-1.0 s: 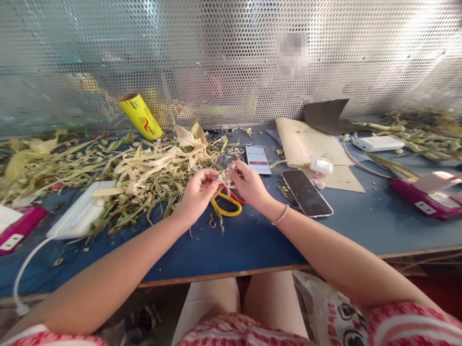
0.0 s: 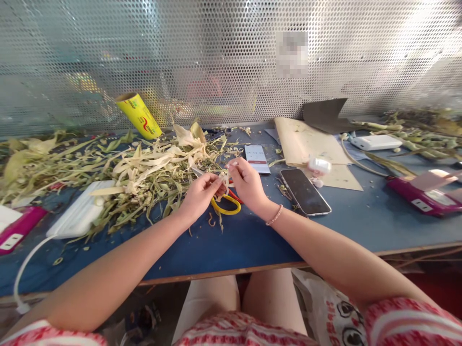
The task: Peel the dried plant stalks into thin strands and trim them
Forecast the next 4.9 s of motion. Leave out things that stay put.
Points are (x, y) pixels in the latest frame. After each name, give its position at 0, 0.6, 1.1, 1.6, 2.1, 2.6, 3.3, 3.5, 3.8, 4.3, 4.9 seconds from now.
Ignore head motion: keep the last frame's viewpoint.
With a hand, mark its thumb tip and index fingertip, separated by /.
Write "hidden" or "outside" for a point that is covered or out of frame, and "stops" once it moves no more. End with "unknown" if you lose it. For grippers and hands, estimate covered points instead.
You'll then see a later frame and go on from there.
left hand: (225, 178)/(222, 185) (213, 172)/(212, 184) (210, 172)/(208, 181) (209, 173)/(208, 180) (217, 181)/(211, 186) (211, 169)/(202, 178) (217, 178)/(217, 173) (219, 177)/(217, 173) (221, 178)/(218, 175) (222, 177)/(213, 173) (212, 168)/(211, 174)
right hand: (230, 167)/(227, 172) (220, 177)/(217, 181) (223, 173)/(221, 178) (235, 157)/(235, 163) (238, 153)/(239, 161) (238, 153)/(242, 160) (234, 159)/(238, 167) (233, 161)/(237, 168) (230, 163)/(233, 170) (229, 162)/(230, 170) (246, 148)/(235, 170)

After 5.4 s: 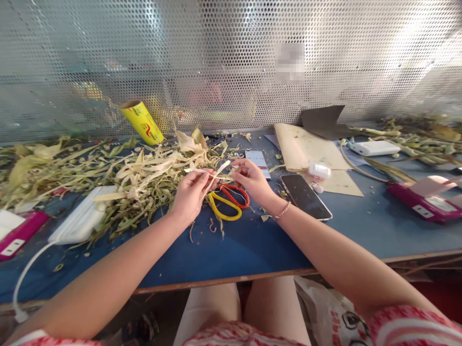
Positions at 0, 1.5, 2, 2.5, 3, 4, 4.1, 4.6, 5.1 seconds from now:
pale dried plant stalk strip: (219, 173) (216, 173) (215, 178) (218, 180) (222, 176) (221, 179) (218, 183) (218, 183) (224, 181)
left hand: (211, 173)/(211, 174) (221, 184)/(218, 183) (218, 183)/(217, 185) (222, 185)/(219, 187) (225, 191)/(222, 189) (226, 191)/(223, 195) (228, 194)/(225, 196) (218, 181)/(219, 193) (221, 183)/(219, 198)
right hand: (230, 173)/(232, 167) (225, 184)/(219, 185) (227, 187)/(221, 189) (220, 187)/(224, 187) (220, 180)/(228, 191) (222, 186)/(224, 180) (220, 187)/(221, 186) (221, 183)/(226, 182) (226, 174)/(224, 178)

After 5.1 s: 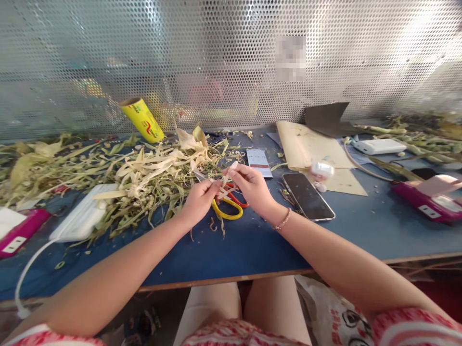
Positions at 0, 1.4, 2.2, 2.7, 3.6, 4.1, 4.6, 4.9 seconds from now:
pale dried plant stalk strip: (224, 180) (218, 184) (216, 186) (221, 183) stops
left hand: (222, 182)/(219, 197) (218, 181)/(216, 190) (216, 180)/(216, 189) (218, 184)/(222, 178) (223, 184)/(218, 181) stops
right hand: (227, 172)/(224, 177) (221, 188)/(226, 186) (217, 190)/(223, 189) (226, 189)/(228, 185) (228, 186)/(223, 187) (226, 187)/(223, 187) (222, 184)/(228, 179) (227, 173)/(229, 181)

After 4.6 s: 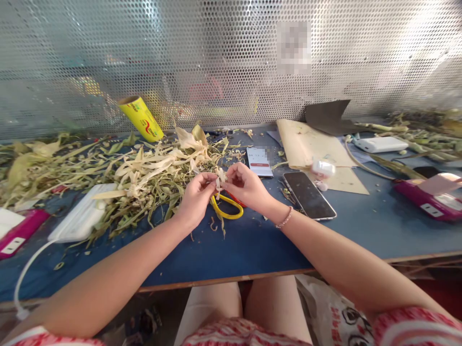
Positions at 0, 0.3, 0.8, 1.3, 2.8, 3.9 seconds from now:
pale dried plant stalk strip: (220, 181) (222, 182) (224, 182) (221, 181) (214, 190) (215, 183)
left hand: (220, 181)/(216, 178) (218, 182)/(216, 180) (218, 182)/(216, 181) (214, 177)/(209, 176) (212, 173)/(210, 185) (201, 171)/(199, 183)
right hand: (223, 183)/(229, 178) (227, 172)/(229, 180) (227, 173)/(232, 185) (227, 175)/(222, 182) (216, 189)/(207, 192) (231, 167)/(224, 164)

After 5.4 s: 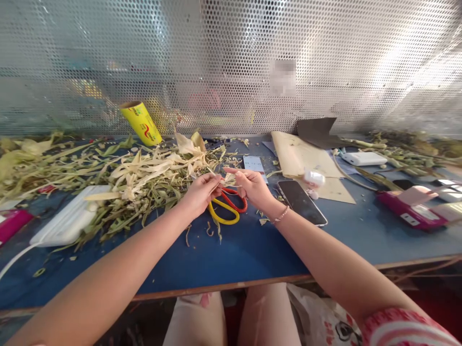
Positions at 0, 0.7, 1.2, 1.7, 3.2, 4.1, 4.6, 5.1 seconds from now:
left hand: (224, 176)/(220, 182) (222, 182)/(223, 186) (220, 182)/(219, 186) (218, 179)/(218, 182) (220, 184)/(218, 193) (228, 182)/(223, 193) (217, 174)/(220, 185) (211, 171)/(213, 183)
right hand: (233, 173)/(222, 173) (228, 182)/(226, 186) (228, 184)/(224, 188) (226, 179)/(226, 185) (222, 180)/(223, 188) (225, 175)/(220, 181) (225, 176)/(229, 183) (227, 175)/(232, 185)

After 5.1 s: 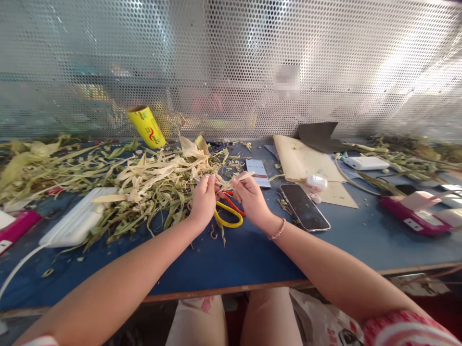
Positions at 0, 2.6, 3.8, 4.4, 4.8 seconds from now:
pale dried plant stalk strip: (227, 185) (218, 177) (223, 183) (225, 182) (223, 189)
left hand: (216, 173)/(217, 185) (204, 169)/(207, 178) (221, 179)/(223, 181) (221, 187)/(223, 173) (226, 181)/(219, 180)
right hand: (232, 177)/(236, 187) (220, 171)/(224, 186) (226, 183)/(221, 185) (231, 184)/(226, 183) (227, 191)/(229, 190)

